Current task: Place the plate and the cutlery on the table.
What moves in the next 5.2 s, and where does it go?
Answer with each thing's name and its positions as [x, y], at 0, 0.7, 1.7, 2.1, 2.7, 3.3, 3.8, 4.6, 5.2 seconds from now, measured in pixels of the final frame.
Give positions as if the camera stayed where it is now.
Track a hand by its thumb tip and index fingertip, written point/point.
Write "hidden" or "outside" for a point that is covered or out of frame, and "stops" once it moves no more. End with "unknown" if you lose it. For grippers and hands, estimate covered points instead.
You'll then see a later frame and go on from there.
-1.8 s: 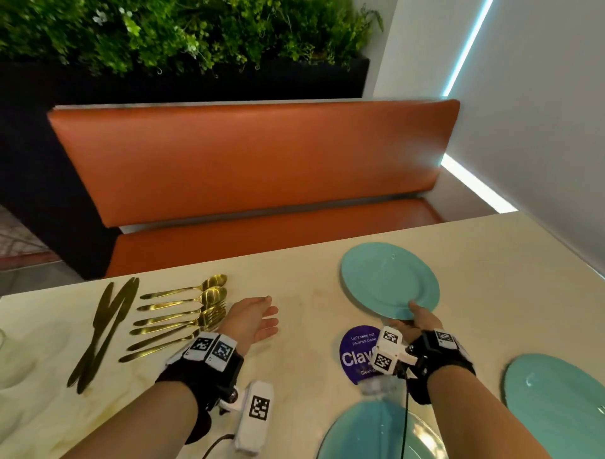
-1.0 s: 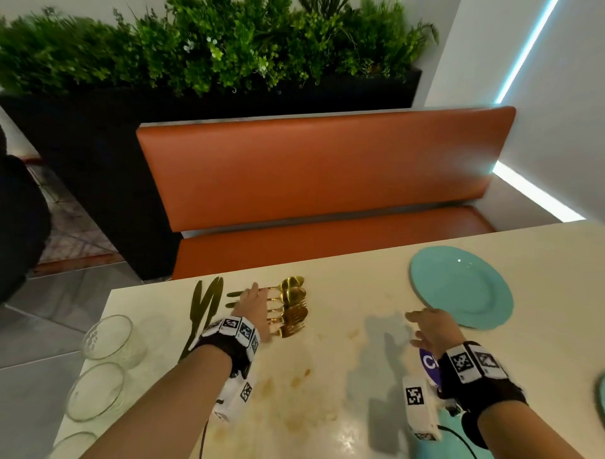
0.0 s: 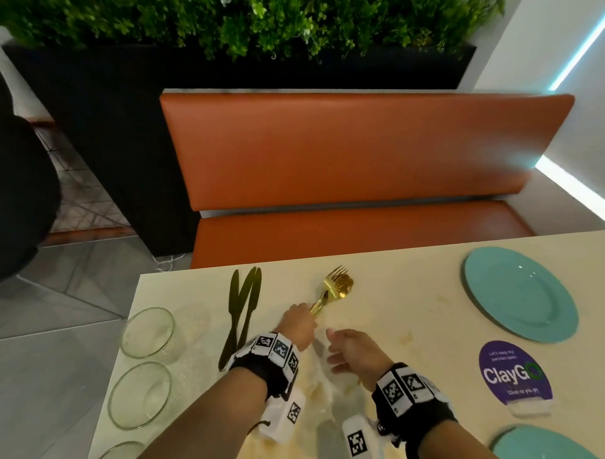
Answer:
bunch of gold forks and spoons: [326, 295] [358, 316] [372, 336] [376, 332] [376, 347] [396, 376] [420, 426] [483, 444] outside
bunch of gold knives: [240, 314] [241, 303] [247, 303] [296, 316] [352, 324] [370, 343] [388, 370] [437, 391] [378, 421]
gold fork: hidden hidden hidden hidden hidden hidden hidden [486, 407] outside
left hand: [313, 320]/[308, 316] [249, 322]/[223, 315] [243, 333]/[240, 333] [304, 327]/[308, 331] [364, 340]/[381, 350] [387, 361]/[403, 372] [410, 404]/[420, 410] [460, 423]/[471, 426] [400, 452]/outside
right hand: [326, 329]/[325, 340] [350, 319]/[344, 327] [363, 338]/[355, 345] [364, 333]/[356, 342] [362, 349]/[363, 363] [375, 374]/[382, 373] [407, 429]/[407, 453] [492, 437]/[494, 435] outside

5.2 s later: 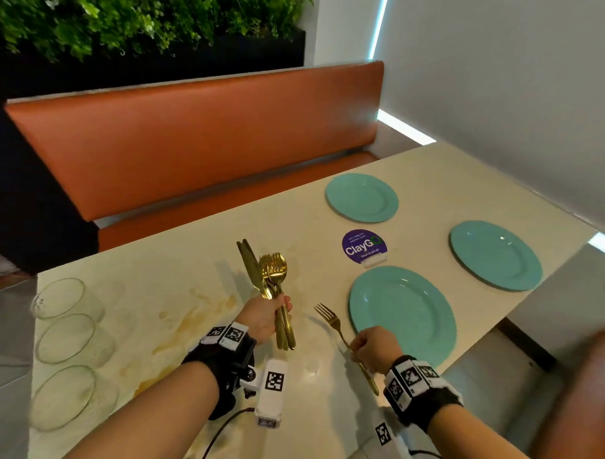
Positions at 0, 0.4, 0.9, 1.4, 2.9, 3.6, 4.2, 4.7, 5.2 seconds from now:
bunch of gold forks and spoons: [277, 293] [269, 313] [283, 310] [317, 260] [382, 235] [373, 245] [358, 252] [350, 257] [356, 247]
bunch of gold knives: [260, 282] [251, 300] [266, 296] [300, 250] [367, 227] [362, 236] [345, 244] [337, 247] [342, 238]
gold fork: [345, 344] [350, 348] [356, 346] [361, 343] stops
gold fork: hidden hidden hidden [332, 265] [450, 273] stops
gold spoon: hidden hidden hidden hidden hidden [435, 279] [439, 291] [436, 287] [427, 272]
left hand: [284, 300]/[287, 297] [274, 321]/[277, 318] [288, 317]/[290, 316] [325, 263]/[329, 264] [388, 239]/[390, 237] [381, 245]/[380, 246] [362, 254]/[367, 252] [355, 259]/[359, 257] [360, 256]/[363, 252]
right hand: [352, 358]/[347, 353] [367, 364]/[359, 362] [301, 325]/[307, 318] [338, 269]/[339, 270] [386, 248]/[387, 247] [445, 287]/[444, 287] [454, 302]/[450, 301] [446, 285]/[444, 285] [363, 244]/[348, 242]

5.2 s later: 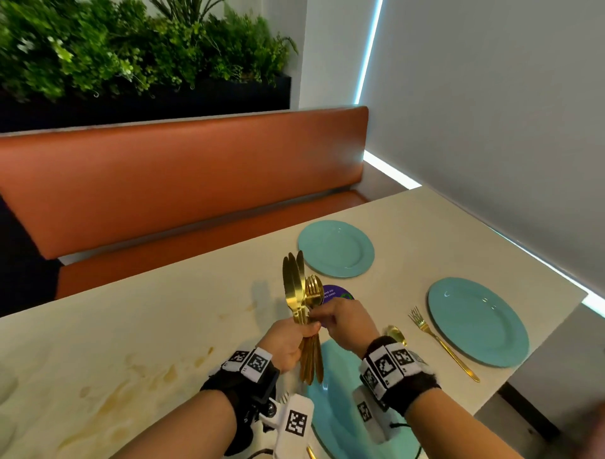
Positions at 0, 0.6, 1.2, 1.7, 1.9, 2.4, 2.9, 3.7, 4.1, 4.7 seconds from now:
bunch of gold forks and spoons: [313, 317] [258, 296] [230, 287] [235, 282] [236, 282] [253, 280] [316, 313] hidden hidden hidden
bunch of gold knives: [298, 305] [246, 288] [218, 283] [223, 280] [223, 278] [240, 276] [302, 303] [384, 264] [388, 251] [389, 253]
gold fork: hidden [288, 287] [284, 246] [284, 245] [283, 245] [293, 254] stops
gold spoon: hidden hidden hidden hidden hidden hidden hidden [490, 296] [489, 303] [480, 307]
gold spoon: hidden hidden hidden hidden hidden hidden hidden [396, 264] [397, 250] [399, 252]
left hand: [317, 328]/[321, 323] [266, 297]/[266, 300] [237, 288]/[237, 292] [242, 284]/[241, 287] [243, 282]/[241, 285] [260, 294]/[263, 285] [321, 330]/[327, 320] [400, 283]/[405, 276] [400, 266]/[404, 259] [402, 265]/[402, 262]
right hand: [320, 314]/[305, 311] [306, 302]/[303, 298] [293, 249]/[291, 250] [292, 249]/[292, 252] [292, 249]/[292, 253] [252, 289]/[254, 291] [325, 341]/[320, 333] [516, 301]/[509, 304] [514, 299]/[508, 301] [510, 302]/[504, 299]

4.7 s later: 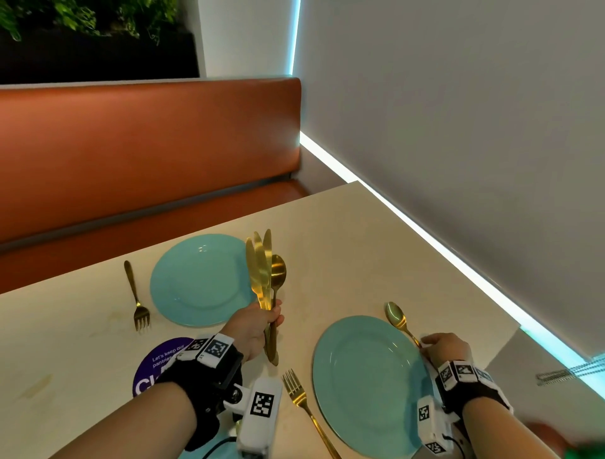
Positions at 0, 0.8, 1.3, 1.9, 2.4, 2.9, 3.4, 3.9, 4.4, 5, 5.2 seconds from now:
bunch of gold knives: [264, 292] [163, 344] [113, 305] [119, 271] [127, 269] [124, 274] [73, 306] outside outside outside outside
gold spoon: [407, 331] [418, 322] stops
gold spoon: [276, 292] [188, 340] [227, 295] [256, 240] [254, 237] [261, 248] stops
gold knife: hidden hidden hidden hidden hidden [154, 264] [110, 324] [132, 322] [137, 284] [136, 282] [137, 290]
left hand: [278, 311]/[282, 303] [169, 372]/[170, 375] [129, 319]/[132, 322] [124, 277]/[138, 279] [125, 284]/[142, 281] [132, 285]/[142, 287] [64, 318]/[86, 323] outside outside outside outside
right hand: [424, 348]/[420, 342] [178, 377]/[176, 386] [230, 296]/[232, 293] [261, 252]/[269, 254] [257, 249]/[266, 253] [155, 275]/[140, 272] [92, 323]/[93, 331] [103, 318]/[129, 314] [128, 292]/[139, 291] [121, 292]/[137, 291] [53, 299]/[71, 306]

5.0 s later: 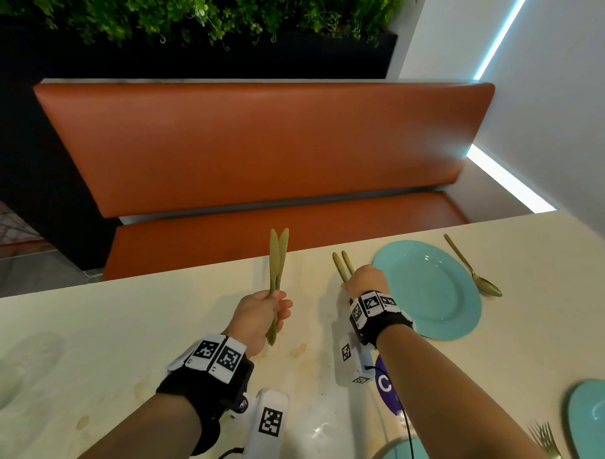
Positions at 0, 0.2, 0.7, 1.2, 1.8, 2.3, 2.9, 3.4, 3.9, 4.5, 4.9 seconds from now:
gold knife: [343, 273] [349, 288] stops
gold knife: hidden hidden [373, 315] [596, 447] outside outside outside stops
gold knife: hidden hidden [354, 339] [421, 415] outside outside outside outside outside outside outside
left hand: [275, 291]/[287, 296] [286, 294]/[297, 297] [352, 344]/[373, 349] [404, 412]/[426, 423] [426, 458]/outside outside outside outside outside outside outside
right hand: [346, 282]/[355, 284] [320, 278]/[323, 286] [358, 334]/[353, 341] outside/[582, 451] outside outside outside outside outside outside outside

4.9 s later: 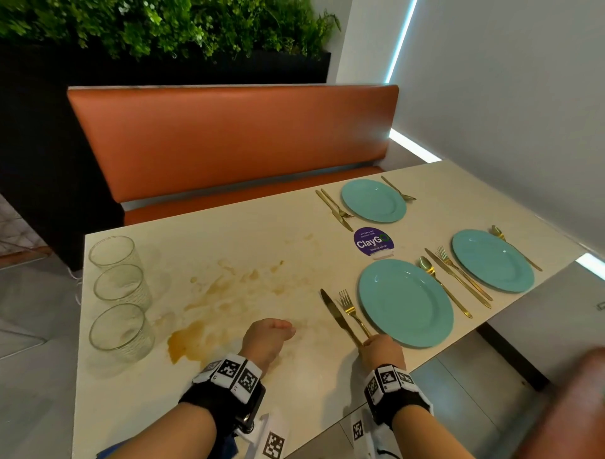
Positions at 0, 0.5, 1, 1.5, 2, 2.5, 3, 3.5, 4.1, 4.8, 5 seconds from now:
clear drinking glass: [122, 333] [122, 333] [122, 333] [122, 333] [122, 333] [122, 333] [122, 333] [118, 330] [194, 285] [413, 210] [447, 203]
clear drinking glass: [123, 288] [123, 288] [123, 288] [123, 288] [123, 288] [123, 288] [123, 288] [123, 288] [122, 288] [310, 209] [351, 197]
left hand: [293, 326]/[292, 325] [288, 326]/[287, 327] [206, 277]/[211, 277] [224, 293]/[227, 294] [235, 297]/[237, 298] [233, 294]/[236, 293] [120, 267]/[119, 263] [79, 323]/[65, 318] [150, 297]/[108, 286] [326, 222]/[301, 203] [364, 210]/[340, 191]
right hand: [365, 349]/[362, 352] [369, 349]/[366, 353] [278, 301]/[286, 300] [358, 340]/[360, 347] [360, 340]/[361, 349] [350, 331]/[353, 337] [124, 367]/[165, 308] [111, 362]/[142, 310] [184, 314]/[211, 276] [397, 221]/[418, 211] [431, 212]/[452, 208]

